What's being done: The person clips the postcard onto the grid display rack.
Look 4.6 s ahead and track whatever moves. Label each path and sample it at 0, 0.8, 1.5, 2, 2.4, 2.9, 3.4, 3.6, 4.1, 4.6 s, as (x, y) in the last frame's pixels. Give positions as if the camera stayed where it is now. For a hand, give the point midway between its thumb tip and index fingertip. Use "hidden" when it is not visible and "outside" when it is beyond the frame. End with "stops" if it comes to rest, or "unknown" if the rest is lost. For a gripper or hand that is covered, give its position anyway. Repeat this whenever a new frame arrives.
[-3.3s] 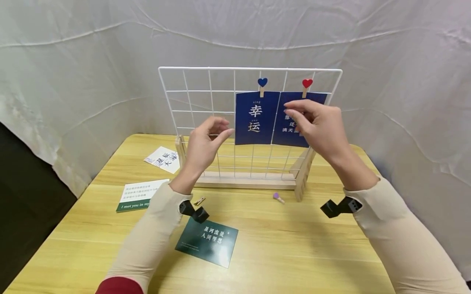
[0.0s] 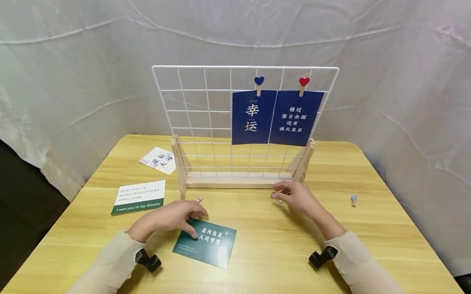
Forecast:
dark green postcard: (205, 243) (205, 243) (205, 245) (206, 246) (207, 244) (208, 241) (210, 236) (211, 232) (215, 217) (214, 202)
purple heart clothespin: (277, 199) (276, 199) (275, 199) (275, 200) (274, 200) (274, 200) (272, 199) (271, 196) (269, 190) (265, 179)
left hand: (204, 225) (199, 228) (198, 230) (198, 231) (199, 227) (200, 219) (199, 215) (199, 213) (199, 202) (196, 190)
right hand: (273, 191) (273, 196) (272, 199) (272, 200) (271, 200) (271, 199) (269, 194) (268, 193) (267, 186) (264, 176)

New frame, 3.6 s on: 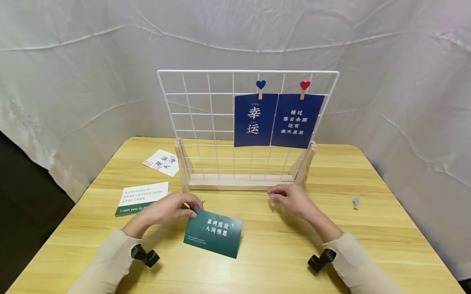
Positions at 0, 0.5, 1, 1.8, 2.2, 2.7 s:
dark green postcard: (213, 233) (218, 217) (217, 203) (213, 176) (210, 165) (207, 154)
purple heart clothespin: (272, 198) (270, 191) (266, 180) (255, 161) (250, 151) (243, 136)
left hand: (201, 214) (201, 203) (198, 191) (193, 168) (189, 157) (184, 146)
right hand: (270, 195) (269, 187) (265, 177) (255, 158) (249, 149) (244, 132)

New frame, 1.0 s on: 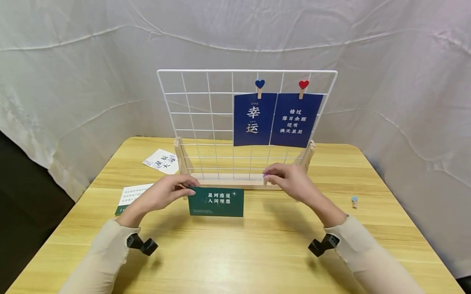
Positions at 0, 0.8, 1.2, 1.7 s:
dark green postcard: (216, 202) (213, 176) (210, 164) (206, 154)
purple heart clothespin: (266, 179) (254, 160) (249, 150) (242, 135)
left hand: (198, 190) (193, 167) (189, 156) (184, 145)
right hand: (265, 177) (254, 157) (249, 148) (243, 131)

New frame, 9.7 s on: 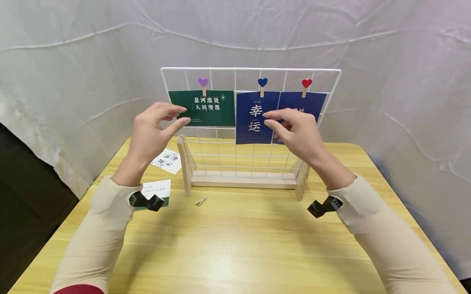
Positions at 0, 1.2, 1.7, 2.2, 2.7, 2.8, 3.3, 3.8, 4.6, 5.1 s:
left hand: (188, 116) (180, 159) (169, 168) (161, 171) (156, 176) (155, 176) (147, 182) (136, 189) (141, 192) (140, 191)
right hand: (266, 120) (283, 163) (253, 180) (234, 184) (218, 189) (215, 189) (204, 193) (199, 199) (200, 203) (202, 205)

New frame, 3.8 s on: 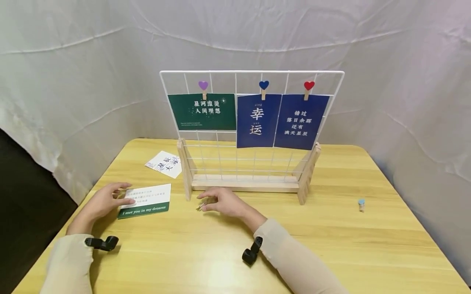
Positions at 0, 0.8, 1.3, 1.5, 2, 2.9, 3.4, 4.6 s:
white postcard with green stripe: (145, 201) (146, 202) (146, 202) (146, 202) (147, 203) (148, 205) (152, 209) (188, 196)
small wooden clothespin: (202, 207) (203, 207) (204, 209) (205, 209) (206, 205) (215, 201) (218, 200) (241, 187)
left hand: (136, 193) (141, 196) (140, 195) (139, 194) (139, 193) (139, 192) (140, 192) (169, 183)
right hand: (200, 204) (201, 207) (203, 210) (203, 209) (205, 205) (215, 199) (218, 199) (239, 183)

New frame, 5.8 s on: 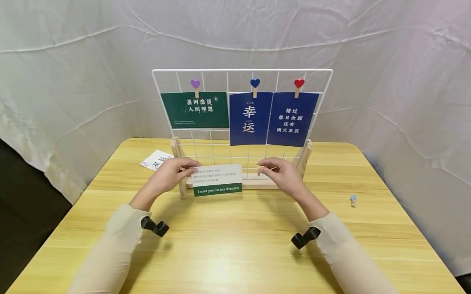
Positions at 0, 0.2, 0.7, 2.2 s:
white postcard with green stripe: (217, 180) (223, 180) (236, 175) (253, 170)
small wooden clothespin: (259, 172) (263, 170) (267, 164) (262, 156)
left hand: (200, 169) (207, 167) (221, 163) (244, 159)
right hand: (260, 167) (263, 165) (270, 160) (265, 152)

